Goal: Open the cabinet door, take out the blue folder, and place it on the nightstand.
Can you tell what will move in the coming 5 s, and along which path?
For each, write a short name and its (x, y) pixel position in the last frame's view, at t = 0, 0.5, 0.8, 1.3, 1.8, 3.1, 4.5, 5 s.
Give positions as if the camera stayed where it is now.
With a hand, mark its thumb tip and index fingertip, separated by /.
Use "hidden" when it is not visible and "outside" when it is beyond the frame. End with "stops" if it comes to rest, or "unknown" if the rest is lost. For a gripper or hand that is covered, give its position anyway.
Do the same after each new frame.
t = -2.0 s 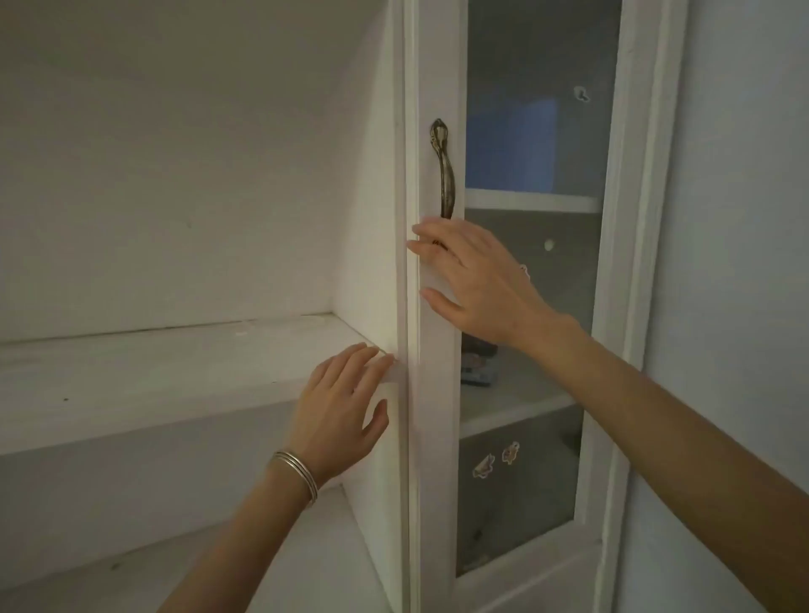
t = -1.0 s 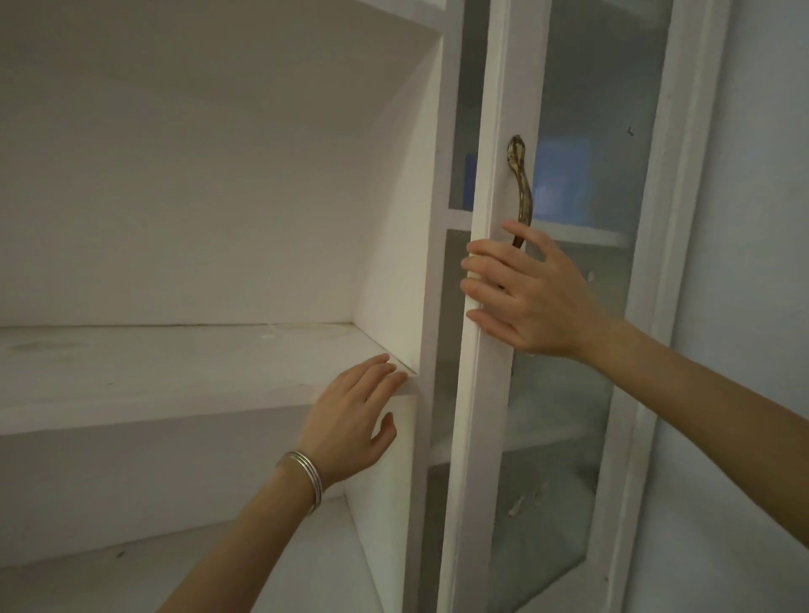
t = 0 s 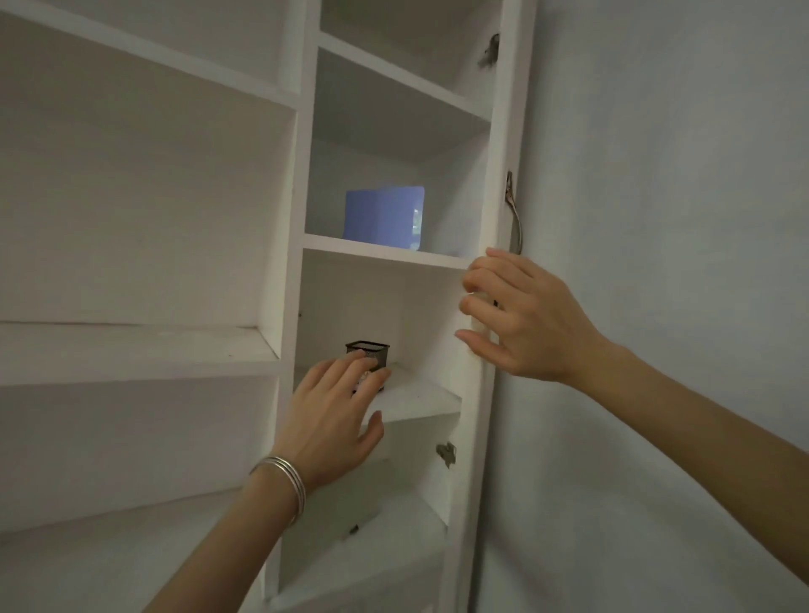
white glass-paneled cabinet door: (498, 240) (569, 257) (582, 255) (580, 256) (586, 249) stops
blue L-shaped folder: (384, 217) (384, 217) (384, 217) (384, 217) (384, 217) (384, 217) (464, 247) (428, 454)
left hand: (378, 412)/(381, 378) (485, 428)/(481, 390) (558, 424)/(553, 389) (560, 431)/(548, 402) (477, 440)/(464, 408) (383, 269)/(382, 247) (396, 269)/(389, 227) (370, 479)/(354, 450)
right hand: (456, 318)/(475, 301) (641, 346)/(647, 325) (697, 377)/(703, 335) (709, 388)/(687, 334) (543, 420)/(532, 377) (423, 244)/(432, 226) (519, 259)/(523, 237) (482, 417)/(479, 402)

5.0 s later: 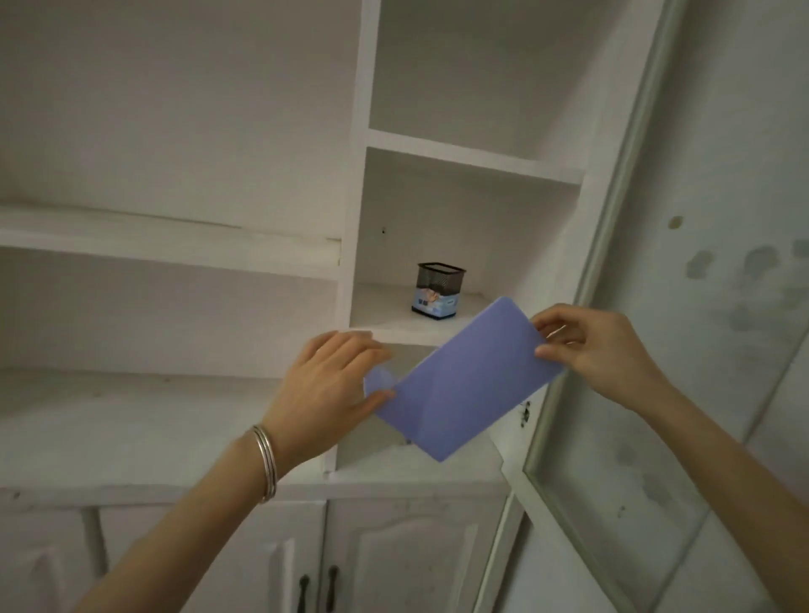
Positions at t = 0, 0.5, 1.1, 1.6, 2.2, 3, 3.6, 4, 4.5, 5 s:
blue L-shaped folder: (461, 382) outside hidden hidden hidden hidden hidden hidden hidden hidden
left hand: (388, 390)/(383, 361) outside unknown
right hand: (538, 356)/(532, 335) (361, 542)/(345, 535) unknown

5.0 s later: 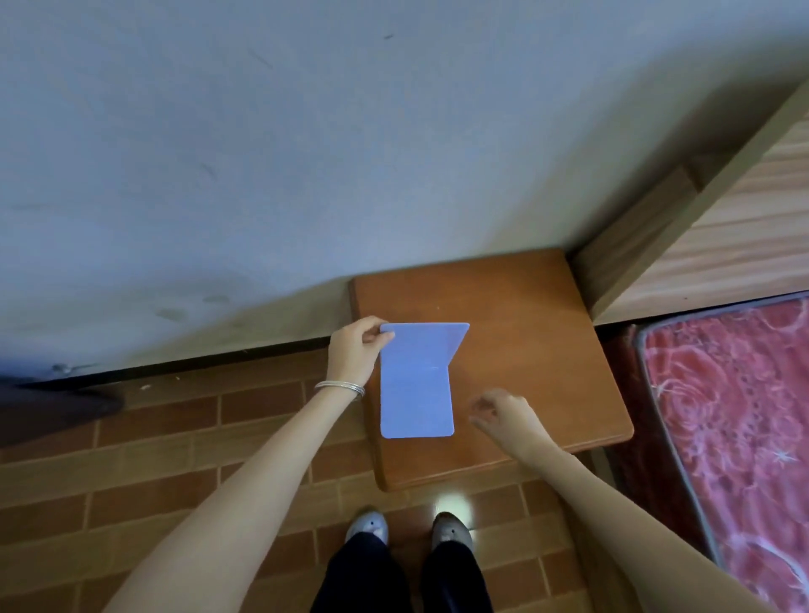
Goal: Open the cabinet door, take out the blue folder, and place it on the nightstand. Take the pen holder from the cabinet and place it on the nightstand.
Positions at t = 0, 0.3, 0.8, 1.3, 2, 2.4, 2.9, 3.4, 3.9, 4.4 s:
blue L-shaped folder: (416, 375) (418, 382) (410, 343) (389, 278) (378, 260) (383, 257) (383, 257) hidden hidden hidden
left hand: (388, 335)/(390, 333) (377, 401)/(372, 388) (433, 417)/(424, 390) (416, 348)/(407, 319) (400, 326)/(396, 302) (429, 330)/(433, 309) outside unknown
right hand: (472, 417)/(468, 404) (470, 419)/(461, 388) (460, 411)/(459, 380) (461, 409)/(460, 378) (461, 410)/(459, 379) (482, 394)/(477, 363) outside unknown

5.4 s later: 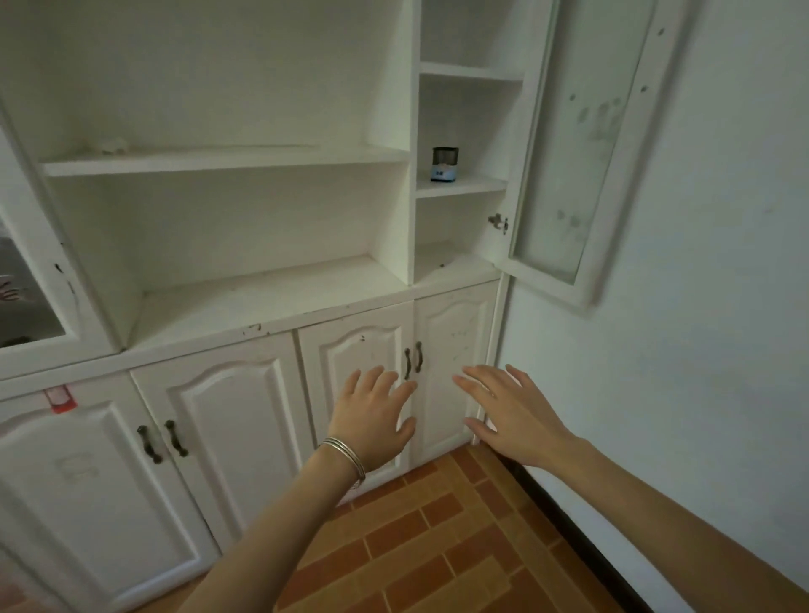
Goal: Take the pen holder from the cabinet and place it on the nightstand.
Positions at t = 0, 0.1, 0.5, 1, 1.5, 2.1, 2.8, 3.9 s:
black mesh pen holder: (444, 164) (444, 164) (444, 164) (444, 164) (444, 164) (446, 160) (464, 169) (370, 337)
left hand: (417, 412)/(415, 374) (436, 379)/(434, 346) (467, 272)/(464, 253) (443, 228)/(441, 218) (449, 199)/(449, 185) (447, 186)/(442, 183) (451, 192)/(439, 183) (412, 344)/(360, 349)
right hand: (464, 415)/(455, 377) (483, 381)/(476, 351) (509, 273)/(503, 255) (480, 234)/(477, 219) (476, 190)/(472, 175) (457, 153)/(456, 147) (479, 157)/(477, 156) (398, 291)/(389, 292)

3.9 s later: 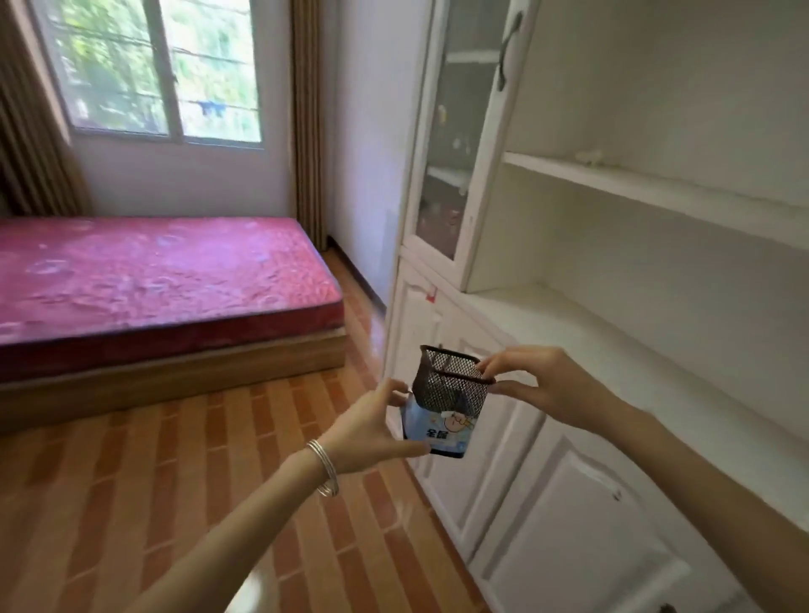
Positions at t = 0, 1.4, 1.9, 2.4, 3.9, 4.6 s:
black mesh pen holder: (445, 402) outside outside outside outside outside
left hand: (430, 447)/(413, 389) outside outside outside outside outside
right hand: (485, 386)/(481, 378) outside outside outside outside outside

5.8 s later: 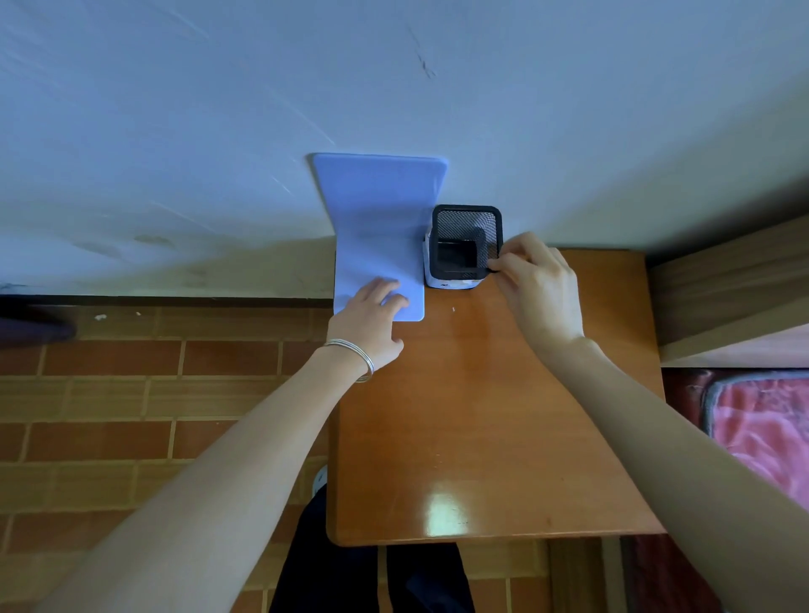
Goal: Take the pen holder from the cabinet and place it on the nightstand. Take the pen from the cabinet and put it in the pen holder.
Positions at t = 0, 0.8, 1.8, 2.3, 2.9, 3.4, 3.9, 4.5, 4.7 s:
black mesh pen holder: (461, 246) (464, 249) (628, 254) hidden hidden hidden hidden hidden hidden
left hand: (394, 327)/(406, 296) (394, 327)/(405, 297) (725, 154)/(658, 153) unknown
right hand: (507, 273)/(499, 269) (501, 272)/(492, 267) outside unknown

